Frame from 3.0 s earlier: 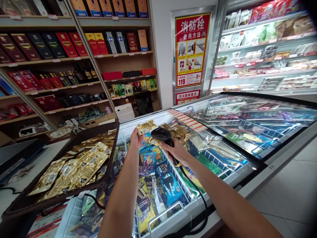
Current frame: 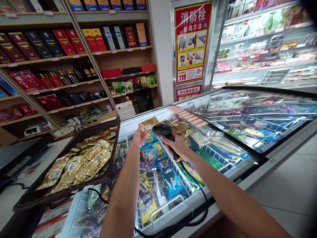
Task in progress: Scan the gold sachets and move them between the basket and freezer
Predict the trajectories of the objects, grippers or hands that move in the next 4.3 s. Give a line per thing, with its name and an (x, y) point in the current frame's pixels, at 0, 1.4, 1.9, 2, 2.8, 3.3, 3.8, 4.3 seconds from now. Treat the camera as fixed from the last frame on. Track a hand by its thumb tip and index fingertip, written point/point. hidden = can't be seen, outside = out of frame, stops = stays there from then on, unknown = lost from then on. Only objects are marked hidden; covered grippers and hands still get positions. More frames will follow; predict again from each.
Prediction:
black and yellow barcode scanner: (165, 133) (175, 127) (174, 127) (174, 127) (167, 130) (167, 131) (169, 131) (173, 127)
gold sachet: hidden (160, 132) (156, 133) (154, 130) (149, 124) (149, 126) hidden hidden
left hand: (139, 124)/(145, 123) (159, 131)/(155, 130) (149, 126)/(149, 125) (145, 124)/(146, 124) (144, 127)/(144, 125) (144, 126)/(145, 124) unknown
right hand: (160, 138)/(168, 147) (169, 127)/(174, 135) (168, 128)/(173, 135) (167, 128)/(173, 136) (163, 134)/(169, 143) (162, 135)/(168, 142) (163, 134)/(169, 141) (168, 129)/(172, 136)

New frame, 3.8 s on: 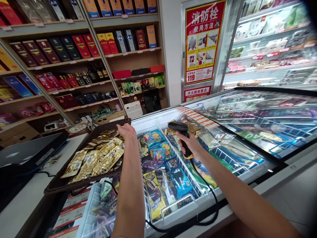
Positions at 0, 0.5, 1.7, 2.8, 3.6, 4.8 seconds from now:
black and yellow barcode scanner: (181, 130) (185, 126) (180, 128) (177, 133) (202, 121) (192, 125)
right hand: (176, 133)/(181, 139) (180, 128)/(184, 135) (176, 133)/(180, 139) (173, 138)/(179, 144) (199, 116)/(197, 124) (190, 121)/(189, 131)

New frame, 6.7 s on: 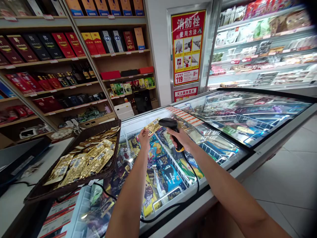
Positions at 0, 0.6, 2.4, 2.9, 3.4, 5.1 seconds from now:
black and yellow barcode scanner: (170, 127) (171, 128) (179, 123) (172, 127) (170, 128) (172, 127)
gold sachet: (154, 127) (135, 123) hidden hidden hidden hidden
left hand: (148, 129)/(148, 129) (128, 127)/(129, 127) (157, 132)/(156, 131) unknown
right hand: (167, 129)/(171, 135) (166, 130)/(170, 134) (174, 122)/(177, 128) (168, 129)/(173, 136) (166, 131)/(172, 138) (168, 128)/(173, 137)

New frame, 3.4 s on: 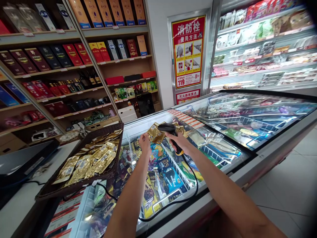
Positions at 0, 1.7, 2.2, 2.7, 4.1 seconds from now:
black and yellow barcode scanner: (169, 131) (172, 130) (169, 131) (169, 132) (180, 125)
right hand: (165, 133)/(172, 140) (167, 131)/(173, 140) (165, 135)/(171, 142) (165, 135)/(170, 142) (175, 123)/(175, 130)

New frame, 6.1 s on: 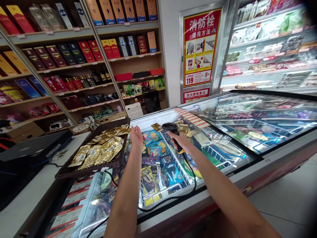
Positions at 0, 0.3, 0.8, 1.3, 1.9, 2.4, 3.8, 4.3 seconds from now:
black and yellow barcode scanner: (172, 130) (174, 126) (175, 126) (168, 131) (165, 134) (171, 128) (174, 124) (170, 130)
gold sachet: (157, 126) (158, 126) (162, 128) (146, 125) (147, 126) hidden hidden hidden
gold sachet: hidden hidden hidden hidden hidden hidden (163, 131) (149, 127)
left hand: (132, 126)/(135, 124) (157, 127)/(155, 125) (157, 129)/(156, 128) (139, 129)/(142, 128) (141, 129)/(142, 128) (123, 124)/(127, 121) (159, 126)/(159, 124) (150, 132)/(146, 131)
right hand: (168, 132)/(173, 138) (170, 127)/(174, 135) (170, 128)/(175, 135) (165, 135)/(170, 140) (162, 139)/(168, 145) (167, 132)/(172, 138) (171, 126)/(174, 134) (166, 134)/(171, 139)

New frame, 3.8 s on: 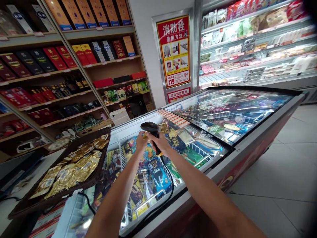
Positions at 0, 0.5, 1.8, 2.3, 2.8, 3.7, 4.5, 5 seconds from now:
black and yellow barcode scanner: (151, 130) (147, 137) (149, 135) (150, 134) (150, 133) (144, 138) (144, 140) (152, 135)
gold sachet: (145, 137) (130, 136) hidden hidden hidden hidden hidden hidden
gold sachet: hidden hidden hidden hidden (136, 135) (134, 138) (133, 138) (130, 135)
left hand: (140, 133)/(140, 131) (131, 141)/(127, 140) (121, 138)/(120, 137) unknown
right hand: (147, 133)/(152, 140) (142, 142)/(149, 146) (145, 140)/(151, 144) unknown

